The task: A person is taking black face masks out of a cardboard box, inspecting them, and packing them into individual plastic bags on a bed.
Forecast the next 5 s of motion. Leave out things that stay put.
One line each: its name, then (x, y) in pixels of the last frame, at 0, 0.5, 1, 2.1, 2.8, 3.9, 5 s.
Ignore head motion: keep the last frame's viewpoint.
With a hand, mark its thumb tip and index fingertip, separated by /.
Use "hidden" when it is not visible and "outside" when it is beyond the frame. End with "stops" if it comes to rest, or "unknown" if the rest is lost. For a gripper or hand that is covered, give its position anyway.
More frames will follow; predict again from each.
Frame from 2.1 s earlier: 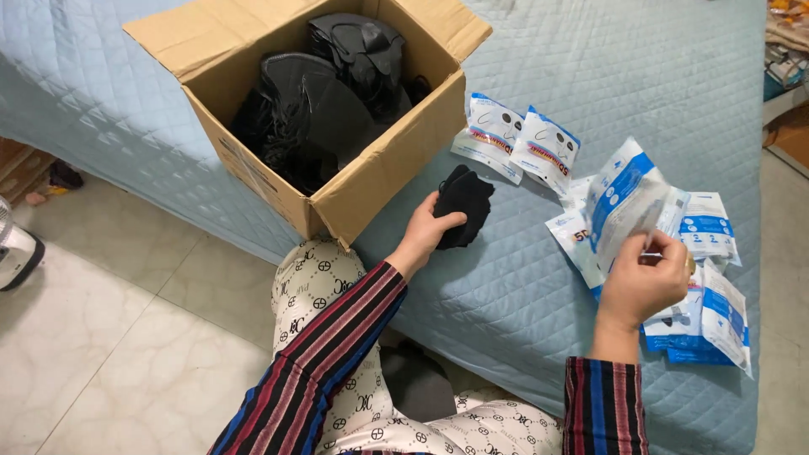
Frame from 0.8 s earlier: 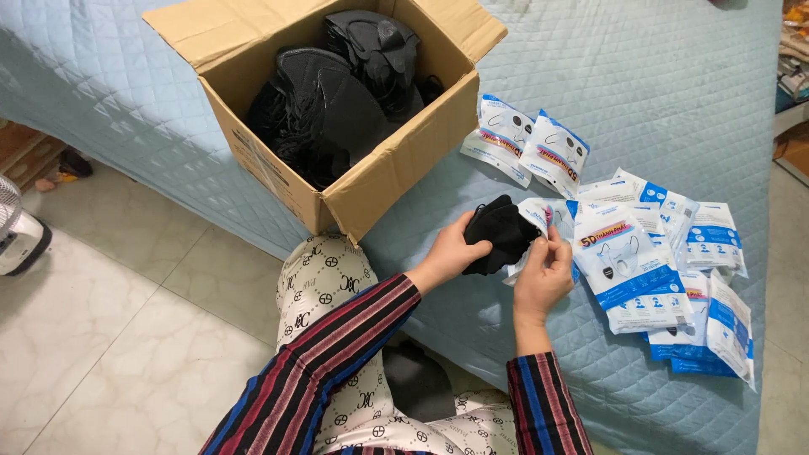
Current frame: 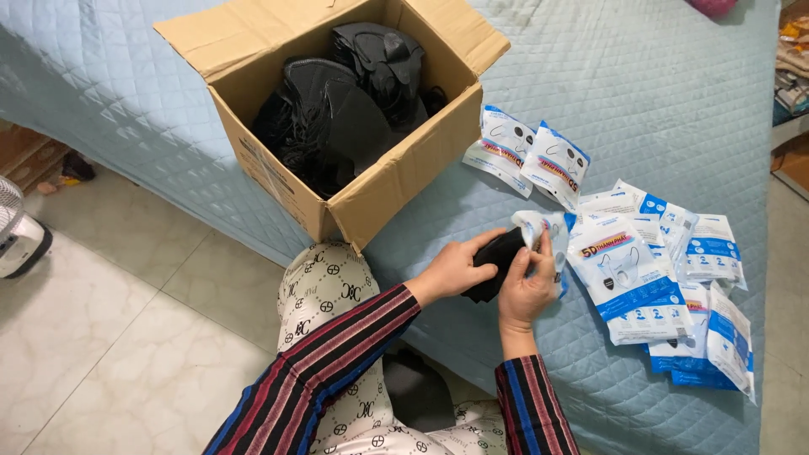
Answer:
small stack of black face masks: (496, 263) (478, 273) (477, 273) hidden hidden hidden hidden
white and blue plastic mask bag: (544, 240) (520, 234) (501, 226) (493, 263) (517, 251) (513, 262) (504, 156)
left hand: (492, 268)/(502, 230) (491, 267)/(487, 252) (490, 269)/(493, 244) (484, 264)/(489, 263) (437, 235)/(447, 237) (490, 250)/(495, 244) (459, 244)/(451, 212)
right hand: (525, 246)/(525, 256) (499, 248)/(498, 258) (488, 261)/(491, 262) (504, 276)/(491, 270) (509, 253)/(554, 258) (536, 296)/(536, 284) (533, 295)/(528, 283)

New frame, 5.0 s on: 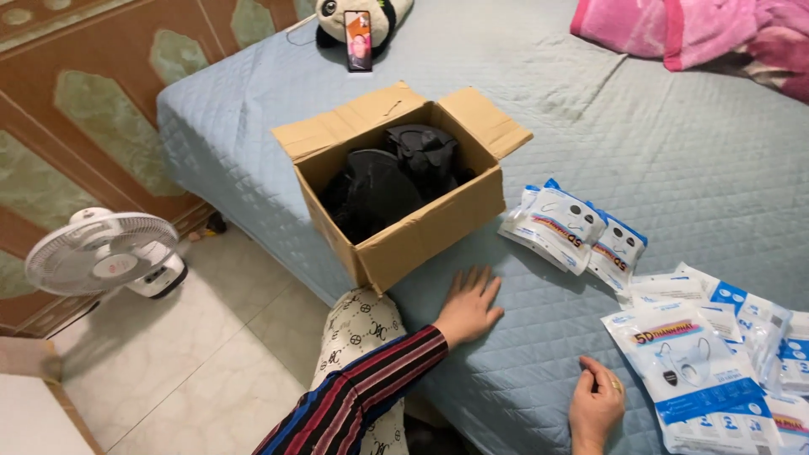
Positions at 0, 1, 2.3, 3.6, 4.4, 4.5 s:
thick stack of black face masks: (379, 190) (379, 190) (376, 182) (569, 361) (524, 364) (528, 354)
left hand: (501, 310)/(495, 277) (386, 161)/(376, 163) (371, 168)/(364, 164) (547, 367)/(574, 344) (506, 358)/(506, 338) (508, 348)/(514, 327)
right hand: (588, 377)/(582, 362) (579, 373)/(583, 358) (574, 366)/(575, 353) (635, 381)/(543, 354) (557, 376)/(547, 354) (588, 381)/(555, 356)

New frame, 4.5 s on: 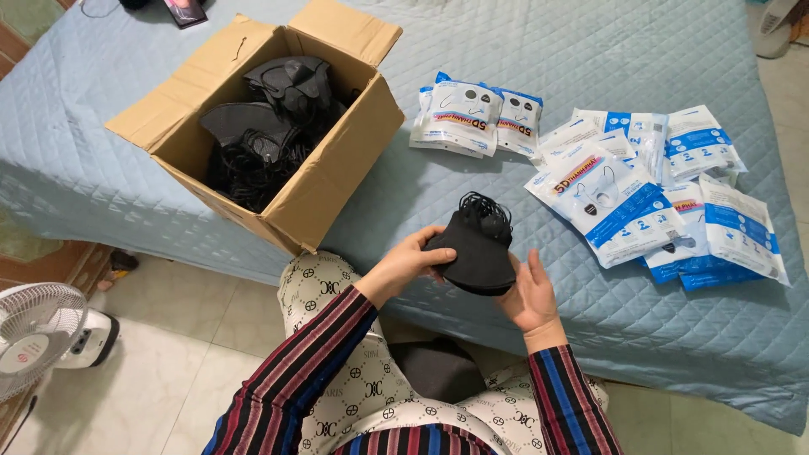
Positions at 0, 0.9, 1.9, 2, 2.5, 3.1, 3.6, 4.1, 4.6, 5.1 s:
thick stack of black face masks: (475, 252) (489, 226) (493, 236) (492, 237) (495, 244) (480, 247) (477, 244) (483, 237) (482, 235) (499, 236)
left hand: (455, 254)/(454, 234) (459, 219)/(444, 196) (488, 256)/(505, 250) (486, 257)/(503, 251) (472, 244)/(469, 205) (460, 247)/(457, 239) (458, 246)/(454, 235) (451, 229)/(441, 208) (451, 237)/(448, 216) (422, 220)/(423, 208)
right hand: (533, 251)/(500, 244) (511, 235)/(497, 233) (523, 233)/(493, 226) (514, 244)/(497, 232) (502, 249)/(500, 232) (506, 244)/(495, 231) (497, 250)/(481, 240) (505, 245)/(486, 236) (498, 253)/(487, 233) (504, 249)/(495, 231)

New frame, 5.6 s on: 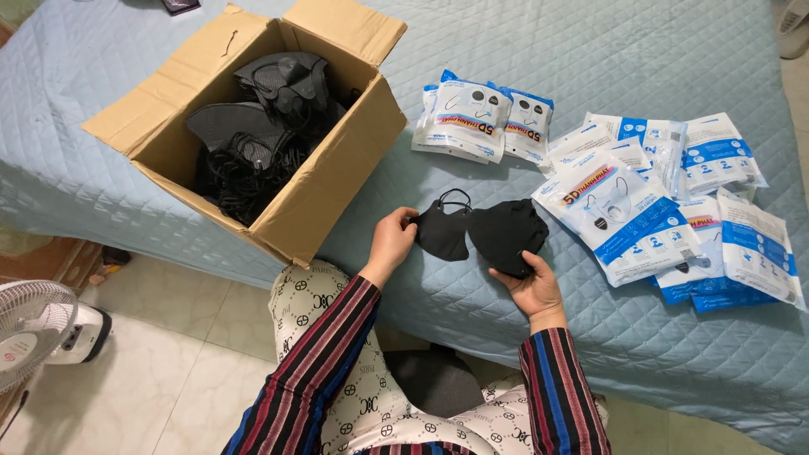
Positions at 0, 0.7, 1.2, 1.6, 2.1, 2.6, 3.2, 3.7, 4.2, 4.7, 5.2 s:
thick stack of black face masks: (508, 235) (487, 242) (488, 242) (507, 243) (532, 232) (524, 233) (520, 234) (521, 233) (516, 240) (499, 245) (496, 242)
single black face mask: (444, 231) (447, 253) (447, 253) (447, 253) (447, 253) hidden hidden hidden hidden hidden hidden
single black face mask: hidden hidden hidden (456, 228) (434, 189) (458, 246) stops
left hand: (414, 228)/(416, 215) (435, 224)/(431, 217) (445, 232)/(442, 221) (426, 222)/(426, 218) (403, 200)/(402, 188) (429, 239)/(434, 227) (448, 275)/(455, 228) (463, 277)/(456, 236) (463, 275)/(454, 227) (464, 251)/(465, 219) (454, 241)/(453, 234)
right hand: (527, 252)/(518, 237) (505, 265)/(499, 245) (503, 264)/(496, 244) (511, 261)/(505, 241) (541, 246)/(534, 228) (533, 251)/(523, 233) (531, 250)/(522, 232) (533, 250)/(522, 231) (525, 258)/(518, 240) (506, 267)/(502, 245) (503, 261)/(497, 244)

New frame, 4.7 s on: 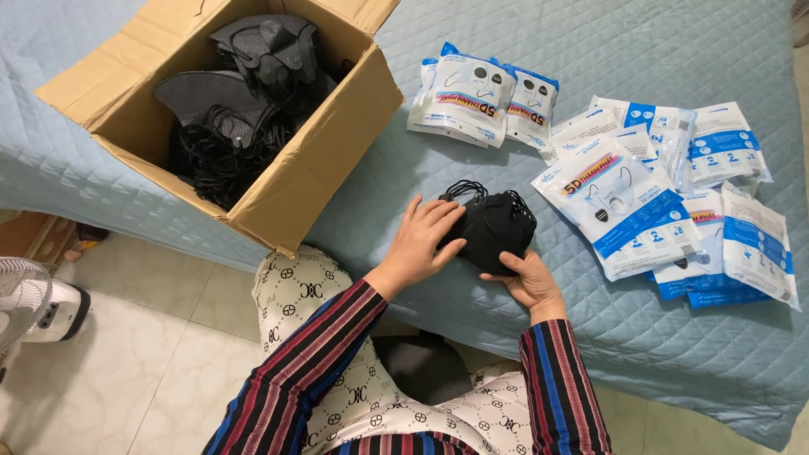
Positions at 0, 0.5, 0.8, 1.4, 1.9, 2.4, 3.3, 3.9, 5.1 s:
thick stack of black face masks: (497, 233) (494, 229) (514, 223) (540, 219) (535, 221) (531, 221) (519, 225) (528, 224) (505, 227)
single black face mask: hidden hidden (410, 195) (465, 189) (467, 224) (464, 228) stops
left hand: (462, 241)/(464, 206) (451, 229)/(450, 222) (383, 201)/(374, 179) (426, 194)/(421, 156) (434, 226)/(435, 205) (430, 228)/(432, 210) (465, 234)/(464, 228) (460, 206)/(461, 204) (471, 221)/(468, 196)
right hand: (503, 256)/(499, 232) (500, 249)/(494, 231) (520, 238)/(515, 220) (562, 233)/(539, 218) (555, 232)/(533, 219) (552, 231)/(528, 219) (543, 234)/(519, 224) (549, 234)/(526, 222) (514, 249)/(511, 230)

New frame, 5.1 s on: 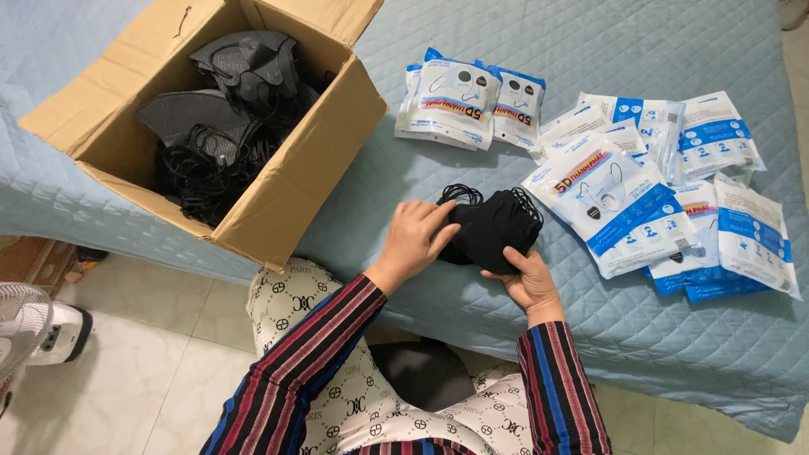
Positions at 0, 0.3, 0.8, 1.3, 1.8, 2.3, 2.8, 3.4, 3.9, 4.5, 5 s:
thick stack of black face masks: (498, 230) (500, 230) (510, 223) (516, 222) (525, 221) (517, 222) (512, 222) (507, 225) stops
single black face mask: hidden hidden (406, 200) (415, 200) (449, 226) (452, 231) (460, 238) stops
left hand: (460, 226)/(456, 202) (458, 229)/(459, 202) (383, 193)/(382, 185) (391, 187)/(392, 180) (426, 226)/(420, 214) (422, 234)/(415, 213) (445, 226)/(432, 217) (442, 196)/(437, 190) (465, 194)/(465, 175) (466, 227)/(465, 194) (463, 224)/(473, 209)
right hand: (508, 251)/(504, 232) (505, 250)/(503, 231) (521, 239)/(515, 226) (531, 232)/(519, 222) (540, 230)/(525, 217) (533, 236)/(518, 219) (531, 234)/(513, 218) (527, 236)/(512, 217) (516, 243)/(509, 222) (508, 250)/(507, 226) (507, 250)/(508, 229)

